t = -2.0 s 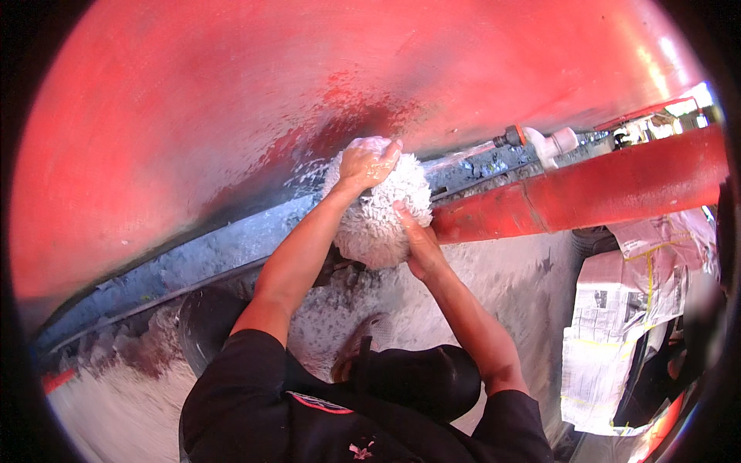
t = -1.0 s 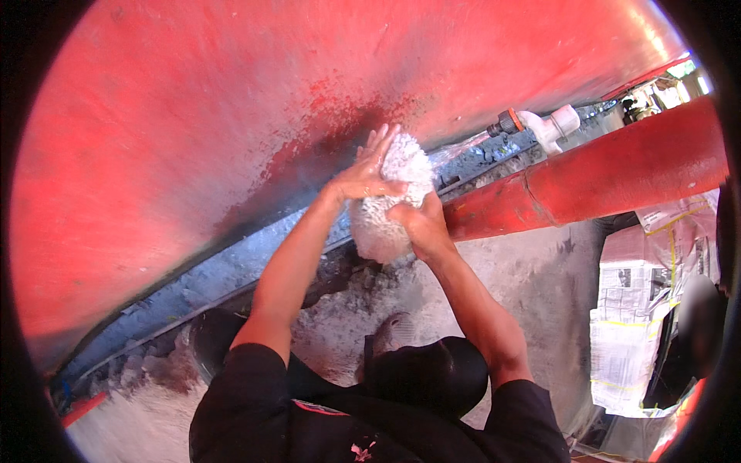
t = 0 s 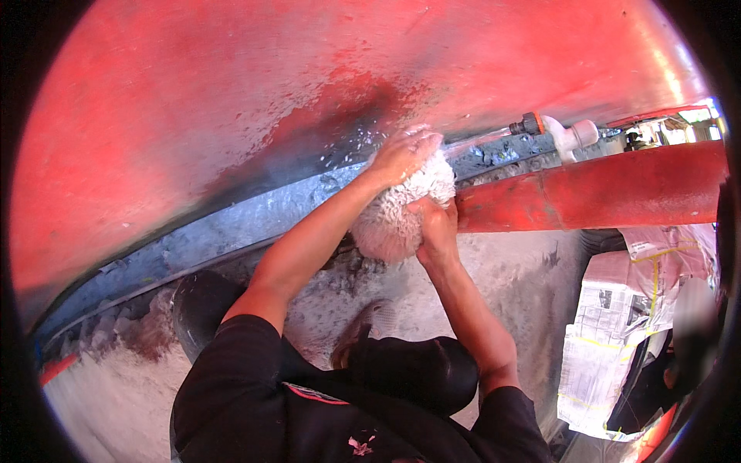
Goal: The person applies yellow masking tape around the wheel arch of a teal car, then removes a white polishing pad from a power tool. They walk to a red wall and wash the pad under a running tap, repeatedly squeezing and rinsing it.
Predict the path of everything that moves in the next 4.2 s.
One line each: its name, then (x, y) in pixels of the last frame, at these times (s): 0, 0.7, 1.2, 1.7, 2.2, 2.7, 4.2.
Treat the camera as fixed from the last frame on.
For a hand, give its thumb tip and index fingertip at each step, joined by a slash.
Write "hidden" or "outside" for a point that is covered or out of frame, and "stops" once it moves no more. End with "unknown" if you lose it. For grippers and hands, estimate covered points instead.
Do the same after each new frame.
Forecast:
white fluffy polishing pad: (403, 201) (431, 176) (399, 182) (398, 187) (386, 192) (370, 197) (366, 147)
left hand: (429, 141)/(430, 131) (417, 160)/(417, 159) (379, 136)/(384, 146) (415, 158)/(425, 149) (399, 169)/(403, 129) (394, 126)/(389, 144) (338, 147)/(347, 146)
right hand: (411, 202)/(419, 172) (425, 196)/(450, 162) (412, 192)/(422, 172) (408, 190)/(417, 167) (402, 195)/(403, 165) (369, 213)/(396, 182) (411, 157)/(418, 157)

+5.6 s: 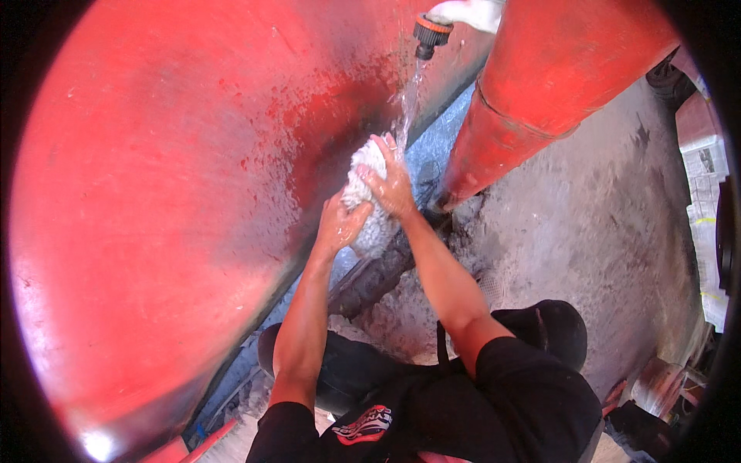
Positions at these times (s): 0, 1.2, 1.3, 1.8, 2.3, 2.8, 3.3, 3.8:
white fluffy polishing pad: (370, 199) (380, 196) (389, 197) (399, 169) (383, 195) (396, 186) (391, 173) (400, 197)
left hand: (364, 204)/(361, 189) (358, 180)/(325, 170) (371, 182)/(336, 168) (388, 183)/(386, 170) (365, 157)/(387, 157) (374, 163)/(386, 162) (400, 187)/(381, 167) (424, 172)/(400, 130)
right hand: (354, 172)/(373, 140) (414, 186)/(399, 178) (415, 186)/(400, 178) (400, 168)/(416, 165) (401, 183)/(391, 187) (393, 163)/(396, 156) (393, 177)/(392, 160) (414, 200)/(412, 179)

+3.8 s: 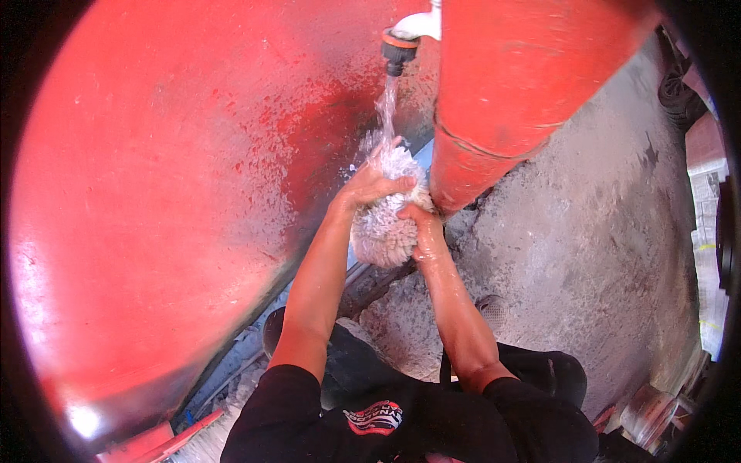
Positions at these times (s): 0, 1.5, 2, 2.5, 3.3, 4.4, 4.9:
white fluffy polishing pad: (388, 208) (358, 184) (361, 183) (370, 173) (378, 197) (360, 210) (371, 180)
left hand: (411, 185)/(394, 142) (316, 174)/(316, 175) (312, 180)/(327, 171) (374, 210)/(361, 178) (399, 178)/(372, 137) (326, 193)/(345, 188) (350, 175)/(372, 172)
right hand: (399, 212)/(402, 192) (384, 171)/(396, 156) (395, 142)/(411, 149) (378, 157)/(369, 160) (405, 203)/(392, 196) (404, 163)/(403, 174) (355, 174)/(374, 162)

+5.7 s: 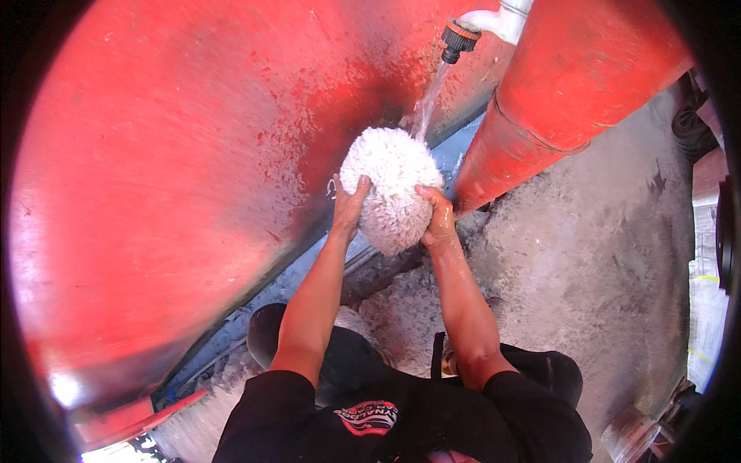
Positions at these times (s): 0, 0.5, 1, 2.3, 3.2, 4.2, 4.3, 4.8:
white fluffy polishing pad: (391, 189) (373, 184) (368, 183) (377, 190) (376, 189) (383, 179) (379, 188) (366, 172)
left hand: (361, 176)/(336, 178) (358, 172)/(344, 161) (369, 181)/(356, 164) (370, 167)/(363, 173) (354, 178)/(359, 174) (368, 191)/(371, 180) (362, 181)/(366, 181) (368, 209)/(362, 185)
right hand: (421, 185)/(402, 177) (376, 169)/(420, 144) (409, 139)/(409, 160) (410, 138)/(405, 145) (410, 144)/(413, 143) (421, 138)/(417, 147) (420, 140)/(416, 148) (362, 159)/(373, 143)

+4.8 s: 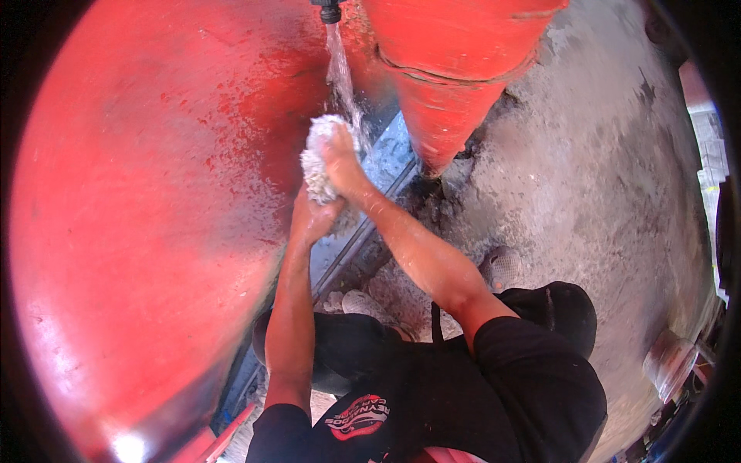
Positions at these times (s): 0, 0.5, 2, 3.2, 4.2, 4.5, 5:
white fluffy polishing pad: (323, 160) (354, 174) (340, 157) (346, 180) (342, 149) (331, 164) (314, 163)
left hand: (335, 196)/(324, 174) (349, 200)/(347, 178) (316, 160)/(315, 162) unknown
right hand: (315, 149)/(324, 128) (376, 125)/(370, 122) (349, 164)/(343, 148) (354, 135)/(347, 132) (343, 166)/(363, 142) (332, 170)/(335, 140) (313, 152)/(357, 100)

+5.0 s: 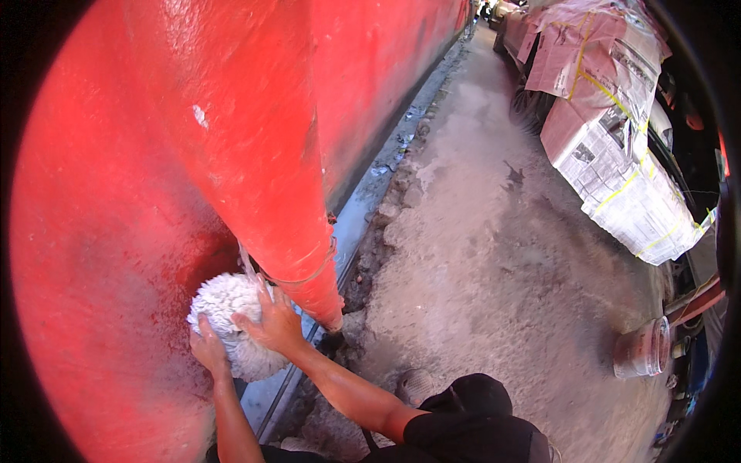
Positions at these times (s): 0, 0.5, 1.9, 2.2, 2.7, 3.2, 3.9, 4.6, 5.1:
white fluffy polishing pad: (237, 325) (259, 329) (272, 342) (269, 343) (272, 348) (277, 334) (275, 345) (268, 332) (267, 332)
left hand: (198, 317)/(198, 317) (232, 327)/(239, 323) (228, 290)/(246, 287) (238, 303)/(260, 302) (256, 300)/(274, 300) (248, 287)/(258, 286) (259, 305)/(277, 302) (235, 286)/(243, 283) (257, 316)/(278, 316)
right hand: (236, 316)/(264, 276) (270, 279)/(285, 271) (258, 313)/(253, 312) (265, 294)/(262, 292) (267, 286)/(267, 278) (271, 306)/(261, 305) (267, 283)/(266, 281) (268, 302)/(255, 310) (268, 285)/(265, 283)

